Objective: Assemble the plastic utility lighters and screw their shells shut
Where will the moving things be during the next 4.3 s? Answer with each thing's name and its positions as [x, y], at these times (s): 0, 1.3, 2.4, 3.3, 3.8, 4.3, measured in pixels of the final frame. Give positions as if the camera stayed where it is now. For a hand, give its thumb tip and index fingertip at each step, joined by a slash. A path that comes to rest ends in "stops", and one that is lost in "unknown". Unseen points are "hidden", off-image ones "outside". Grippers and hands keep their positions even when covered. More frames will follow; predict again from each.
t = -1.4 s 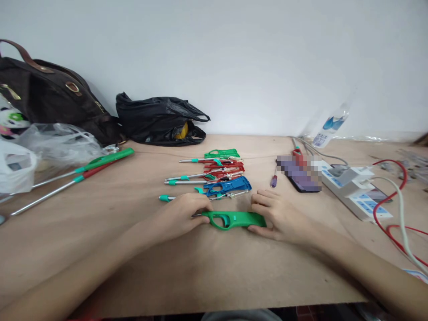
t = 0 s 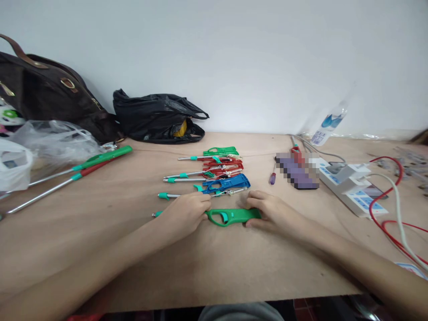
green lighter body with metal tube: [226, 222] [229, 220] [234, 216] [224, 213] [220, 215] [234, 218]
left hand: [204, 212]/[205, 218] [222, 215]/[225, 221] [193, 215]/[191, 213] [223, 212]/[217, 216] [214, 218]/[222, 210] [228, 217]/[229, 221]
right hand: [245, 223]/[245, 214] [234, 224]/[237, 223] [240, 219]/[244, 223] [227, 216]/[233, 216] [236, 216]/[238, 216] [265, 184]/[263, 189]

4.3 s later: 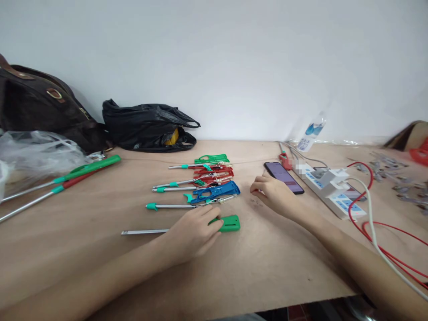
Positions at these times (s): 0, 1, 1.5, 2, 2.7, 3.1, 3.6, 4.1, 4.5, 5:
purple-handled screwdriver: [261, 185] [261, 185] [261, 185] [261, 185] [261, 185] [261, 185] [256, 183] [252, 186] [249, 189] [246, 189]
right hand: [255, 191]/[253, 196] [237, 210]/[238, 216] [231, 214]/[234, 218] [231, 213]/[234, 216] [232, 219]/[234, 219] [234, 216]/[235, 215] [262, 181]/[258, 185] [255, 190]/[251, 187] [252, 193]/[247, 191] [248, 195]/[245, 196]

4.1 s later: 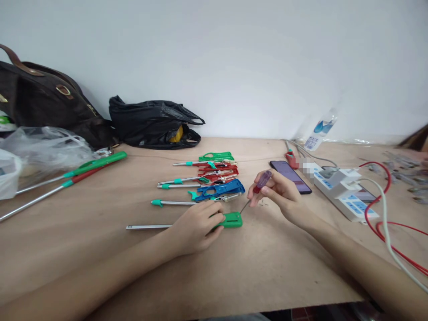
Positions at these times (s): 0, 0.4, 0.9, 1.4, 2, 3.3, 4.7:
purple-handled screwdriver: [260, 185] [256, 187] [254, 187] [240, 188] [246, 194] [247, 192] [244, 196]
right hand: [262, 188]/[257, 185] [258, 191]/[253, 189] [255, 193]/[251, 194] [242, 193]/[234, 174] [234, 192]/[247, 191] [245, 189]/[250, 192] [240, 201]/[241, 201]

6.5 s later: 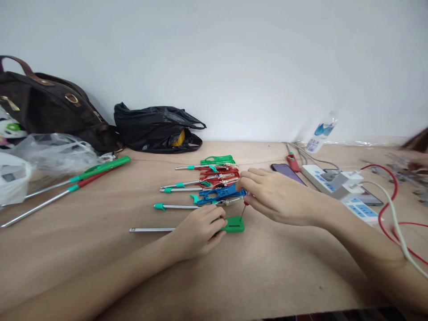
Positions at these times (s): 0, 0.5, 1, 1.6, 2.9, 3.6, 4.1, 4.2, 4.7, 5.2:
purple-handled screwdriver: [247, 198] [247, 197] [249, 198] [247, 201] [249, 201] [248, 201] [246, 207] [246, 208] [245, 209] [245, 201]
left hand: [224, 229]/[225, 232] [224, 229]/[226, 232] [223, 229]/[225, 232] [224, 229]/[225, 232] [224, 229]/[225, 232] [224, 229]/[226, 232] [225, 230]/[224, 233] [225, 233]/[224, 235] [216, 238]/[227, 236] [216, 231]/[227, 231]

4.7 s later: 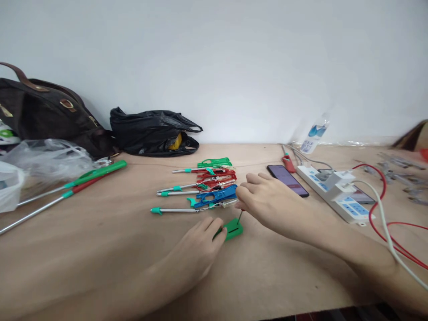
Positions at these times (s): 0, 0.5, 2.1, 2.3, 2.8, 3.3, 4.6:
green lighter shell cover: [230, 230] [228, 227] hidden [149, 181] [144, 187] stops
green lighter body with metal tube: [229, 235] [221, 231] hidden [145, 185] [131, 198] stops
purple-handled screwdriver: [241, 210] [240, 203] [260, 183] [260, 182] [257, 188] stops
right hand: [243, 201]/[246, 204] [239, 201]/[242, 200] [263, 182]/[267, 187] [262, 183]/[264, 185] [242, 193]/[236, 194] [243, 192]/[239, 194] [256, 195]/[250, 200]

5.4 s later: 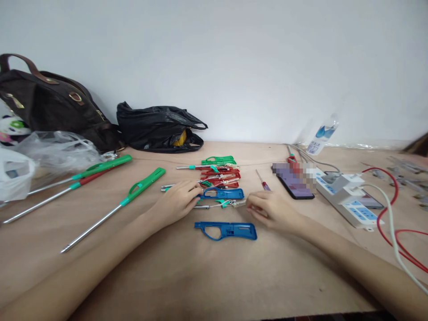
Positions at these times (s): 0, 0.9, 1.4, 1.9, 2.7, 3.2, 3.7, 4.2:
lighter mechanism with metal tube and wires: [207, 206] [209, 201] [209, 202] [205, 221] [204, 224] [203, 226] [225, 220] [229, 219]
left hand: [198, 196]/[201, 199] [204, 200]/[205, 203] [202, 200]/[204, 206] [196, 218]/[197, 224] [197, 220]/[194, 228] [202, 219]/[202, 225] [223, 223]/[224, 222] [225, 222]/[226, 226]
right hand: [250, 214]/[252, 219] [249, 196]/[247, 199] [249, 206]/[248, 203] [245, 223]/[245, 223] [243, 226]/[240, 227] [245, 222]/[243, 225] [243, 220]/[242, 223] [242, 221]/[240, 223]

